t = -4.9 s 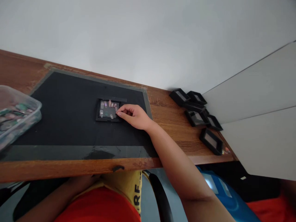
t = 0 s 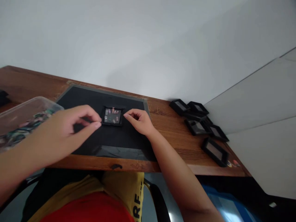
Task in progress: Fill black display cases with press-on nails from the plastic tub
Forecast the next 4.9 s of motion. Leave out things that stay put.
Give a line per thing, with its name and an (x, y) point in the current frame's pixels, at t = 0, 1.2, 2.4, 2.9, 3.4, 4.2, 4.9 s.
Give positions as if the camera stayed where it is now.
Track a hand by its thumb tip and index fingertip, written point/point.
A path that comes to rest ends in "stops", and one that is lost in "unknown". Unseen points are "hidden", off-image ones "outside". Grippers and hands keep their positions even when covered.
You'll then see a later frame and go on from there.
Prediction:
left hand: (101, 120)/(101, 120) (109, 116)/(112, 116) (112, 118)/(115, 119) (112, 118)/(115, 119) (111, 121)/(113, 118) (110, 121)/(109, 121) (110, 121)/(110, 119)
right hand: (124, 115)/(124, 119) (116, 124)/(111, 120) (116, 122)/(116, 121) (116, 122)/(117, 121) (116, 122)/(116, 122) (117, 124)/(117, 124) (118, 118)/(119, 122)

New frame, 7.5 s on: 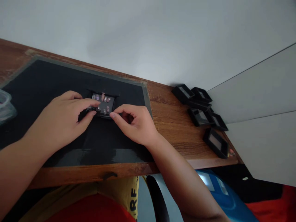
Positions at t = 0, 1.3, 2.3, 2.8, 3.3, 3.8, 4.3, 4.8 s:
left hand: (94, 110)/(99, 103) (104, 111)/(102, 112) (95, 112)/(96, 107) (96, 111)/(92, 107) (97, 111)/(95, 107) (102, 112)/(99, 105) stops
right hand: (110, 113)/(112, 119) (106, 119)/(108, 123) (105, 122)/(104, 115) (108, 121)/(105, 112) (111, 117)/(109, 115) (115, 113)/(113, 111) (117, 110)/(110, 106) (116, 111)/(111, 106)

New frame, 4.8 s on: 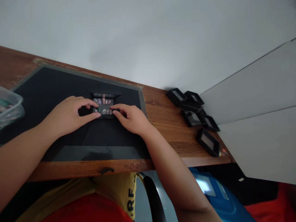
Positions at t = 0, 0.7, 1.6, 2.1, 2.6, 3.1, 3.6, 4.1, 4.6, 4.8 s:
left hand: (99, 113)/(97, 108) (96, 111)/(91, 109) (96, 111)/(95, 108) stops

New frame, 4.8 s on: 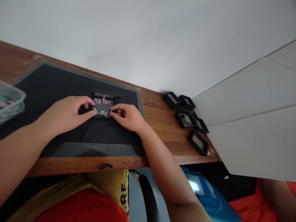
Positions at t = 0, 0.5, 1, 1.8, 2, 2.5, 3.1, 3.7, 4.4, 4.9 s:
glittery pink press-on nail: (110, 113) (113, 111) (116, 108) (117, 114) (117, 115) (113, 119) (108, 120) (106, 114) stops
left hand: (96, 111)/(93, 107) (96, 111)/(94, 107) (96, 110)/(93, 106) (95, 110)/(93, 106) (95, 110)/(93, 106) (105, 122)/(106, 118) (106, 122)/(106, 121) (103, 116)/(108, 111) (103, 117)/(100, 115) (104, 116)/(101, 115)
right hand: (111, 114)/(110, 111) (113, 109)/(113, 110) (117, 106)/(118, 107) (119, 110)/(120, 113) (120, 110)/(120, 113) (115, 115)/(115, 117) (110, 116)/(111, 119) (107, 115)/(110, 119) (108, 114)/(112, 118) (108, 116)/(111, 115)

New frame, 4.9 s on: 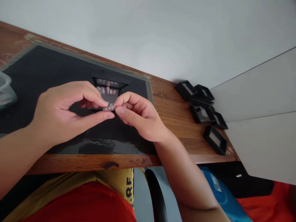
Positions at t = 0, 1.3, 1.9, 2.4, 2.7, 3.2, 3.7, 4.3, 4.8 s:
glittery pink press-on nail: (109, 109) (110, 112) (108, 117) (111, 113) (118, 103) (116, 106) (116, 105) hidden hidden
left hand: (108, 109)/(104, 107) (110, 111)/(105, 114) (114, 120)/(106, 119) (114, 119)/(105, 118) (99, 98)/(93, 97) (98, 102)/(95, 97) (98, 101)/(99, 96) (99, 100)/(98, 98) (99, 101)/(93, 96)
right hand: (113, 109)/(116, 108) (113, 113)/(116, 109) (111, 113)/(111, 114) (112, 107)/(114, 109) (116, 100)/(119, 103) (116, 103)/(116, 103) (106, 106)/(109, 102) (109, 105)/(109, 104) (112, 103)/(113, 100)

